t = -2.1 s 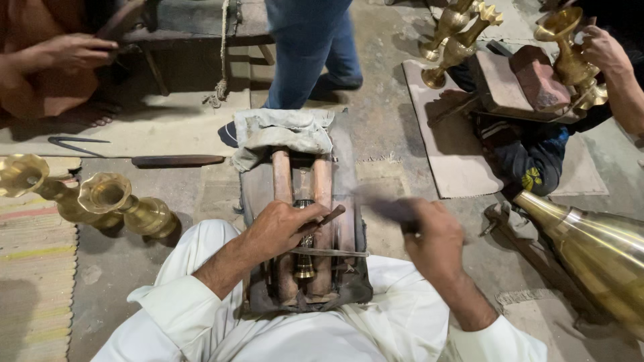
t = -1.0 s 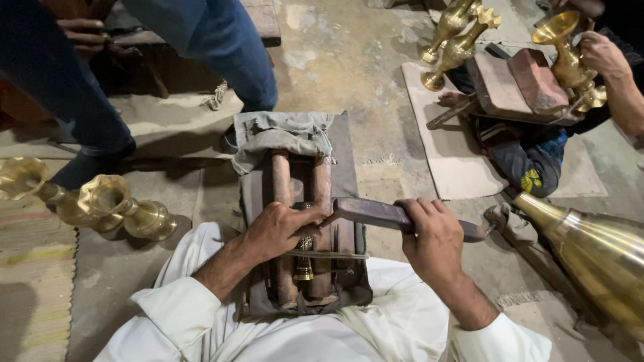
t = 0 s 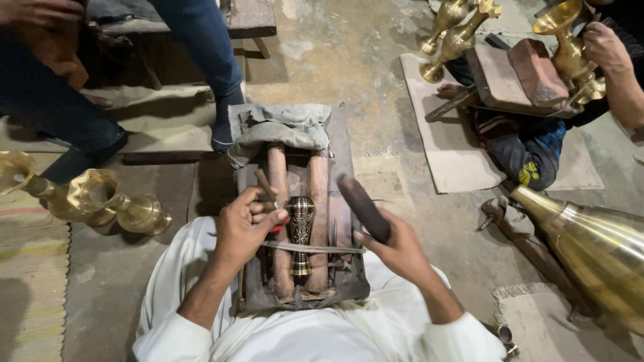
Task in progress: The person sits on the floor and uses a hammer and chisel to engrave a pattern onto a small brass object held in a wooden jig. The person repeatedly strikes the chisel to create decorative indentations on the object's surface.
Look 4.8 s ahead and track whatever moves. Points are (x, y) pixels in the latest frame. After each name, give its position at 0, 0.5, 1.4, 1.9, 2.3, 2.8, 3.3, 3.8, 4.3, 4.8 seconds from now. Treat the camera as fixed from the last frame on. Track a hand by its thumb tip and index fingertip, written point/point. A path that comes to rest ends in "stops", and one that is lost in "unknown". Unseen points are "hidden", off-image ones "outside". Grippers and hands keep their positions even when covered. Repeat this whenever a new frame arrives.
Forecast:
dark wooden mallet stick: (372, 218) (314, 201) (367, 184) (376, 164) (378, 161) (380, 160) (377, 165) (388, 166) (397, 175) (388, 173)
small metal chisel: (270, 195) (267, 204) (297, 209) (301, 209) (299, 207) (302, 207) (297, 207) (300, 207) (290, 204) (302, 209)
left hand: (283, 213)/(277, 193) (280, 223)/(274, 206) (303, 223)/(294, 205) (303, 221)/(296, 205) (300, 223)/(297, 202) (305, 221)/(299, 201) (306, 218)/(299, 204) (305, 219)/(302, 202) (300, 215)/(295, 202) (306, 216)/(300, 197)
right hand: (356, 236)/(362, 218) (293, 214)/(312, 194) (374, 193)/(364, 169) (383, 173)/(372, 159) (381, 169)/(376, 159) (387, 174)/(379, 157) (380, 170)/(373, 152) (393, 174)/(379, 157) (396, 184)/(384, 171) (383, 178)/(377, 165)

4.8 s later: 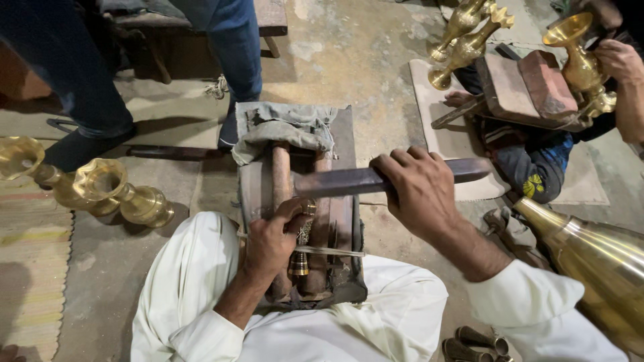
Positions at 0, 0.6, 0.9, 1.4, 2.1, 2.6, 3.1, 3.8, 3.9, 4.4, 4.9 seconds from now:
dark wooden mallet stick: (392, 177) (394, 173) (392, 164) (397, 180) (393, 176) (393, 169) (388, 163) (388, 161) (403, 174) (381, 195) (392, 180)
small metal chisel: (305, 209) (306, 207) (307, 203) (288, 201) (304, 205) (305, 201) stops
right hand: (387, 182)/(381, 169) (390, 177)/(384, 161) (394, 177)/(386, 161) (393, 189)/(386, 173) (387, 177)/(377, 164) (394, 179)/(386, 156) (393, 173)/(387, 158) (401, 175)/(386, 160) (403, 177)/(386, 165) (384, 211)/(378, 189) (394, 185)/(388, 162)

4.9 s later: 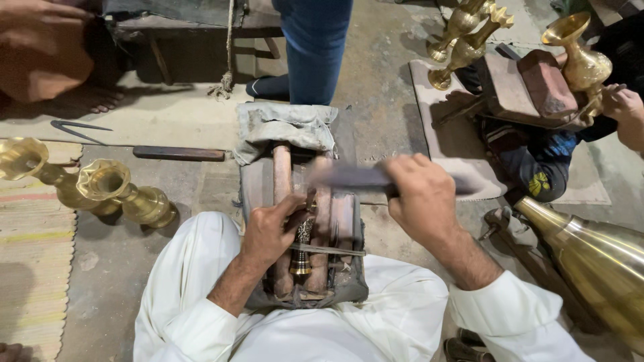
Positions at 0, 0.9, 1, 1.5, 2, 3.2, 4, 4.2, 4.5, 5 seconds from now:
dark wooden mallet stick: (392, 180) (392, 171) (396, 171) (391, 162) (401, 170) (395, 165) (395, 151) (389, 156) (397, 165) (401, 169)
right hand: (395, 186)/(389, 163) (399, 185)/(384, 161) (400, 181)/(384, 158) (398, 175)/(384, 152) (401, 174)/(387, 155) (395, 166)/(379, 154) (399, 171)/(388, 151) (401, 170)/(389, 148) (399, 174)/(390, 150) (402, 176)/(386, 157)

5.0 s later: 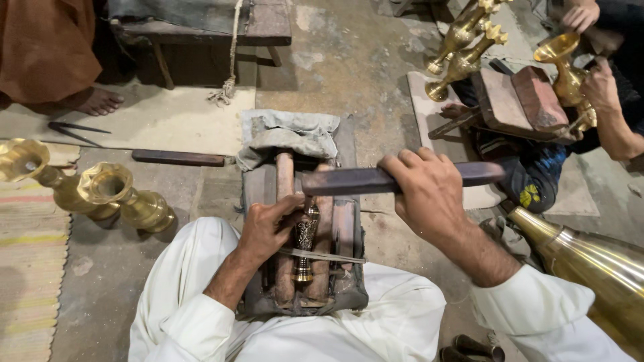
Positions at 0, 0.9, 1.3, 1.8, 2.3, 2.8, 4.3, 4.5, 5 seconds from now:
dark wooden mallet stick: (402, 178) (395, 238) (388, 294) (335, 202) (325, 206) (366, 217) (400, 191) (398, 191) (396, 194)
small metal chisel: (306, 205) (260, 213) (264, 231) (272, 265) (251, 240) (299, 224) (311, 223) stops
left hand: (303, 215)/(305, 197) (269, 230)/(266, 218) (264, 253)/(260, 230) (265, 290)/(267, 264) (258, 262)/(247, 240) (308, 235)/(302, 216) (309, 235)/(307, 213) stops
right hand: (402, 184)/(387, 165) (390, 234)/(382, 229) (373, 283)/(373, 287) (311, 216)/(326, 203) (306, 221)/(316, 207) (352, 234)/(352, 218) (402, 200)/(397, 180) (401, 198)/(397, 180) (405, 206)/(394, 186)

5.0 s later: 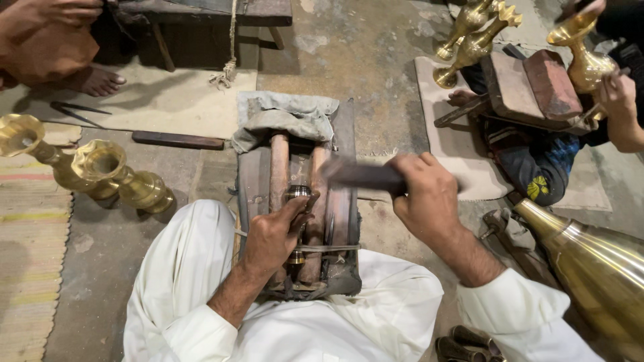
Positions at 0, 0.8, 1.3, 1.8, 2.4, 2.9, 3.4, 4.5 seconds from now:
dark wooden mallet stick: (392, 179) (385, 194) (387, 184) (395, 170) (393, 180) (387, 173) stops
small metal chisel: (310, 205) (305, 210) (305, 211) (307, 208) (308, 207) (298, 213) stops
right hand: (402, 191)/(390, 170) (387, 206)/(381, 184) (393, 190)/(380, 170) (400, 185)/(388, 165) (397, 189)/(388, 166) (392, 183)/(388, 160) (391, 184)/(376, 164) (387, 181)/(376, 162)

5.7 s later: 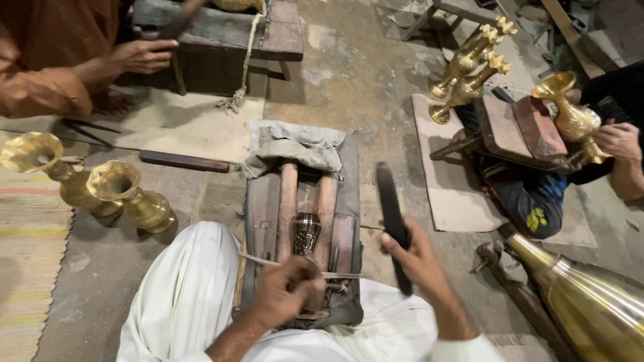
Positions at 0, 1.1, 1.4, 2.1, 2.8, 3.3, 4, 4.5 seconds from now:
dark wooden mallet stick: (394, 228) (364, 329) (365, 334) (366, 336) (366, 336) (365, 339) (375, 299) (391, 252)
small metal chisel: (310, 277) (334, 279) (307, 277) (282, 208) (304, 212) (265, 212) (305, 202) (324, 221)
small black engraved brass vase: (305, 239) (305, 239) (305, 239) (305, 239) (303, 252) stops
left hand: (321, 284)/(318, 275) (334, 300)/(333, 276) (321, 287)/(317, 267) (282, 215)/(284, 217) (316, 239)/(303, 205) (268, 216)/(269, 206) (305, 226)/(303, 205) (316, 234)/(327, 215)
right hand: (379, 237)/(384, 228) (343, 300)/(341, 302) (343, 302)/(341, 303) (344, 303)/(343, 305) (342, 305)/(343, 305) (342, 303)/(342, 305) (366, 289)/(360, 280) (375, 264)/(380, 253)

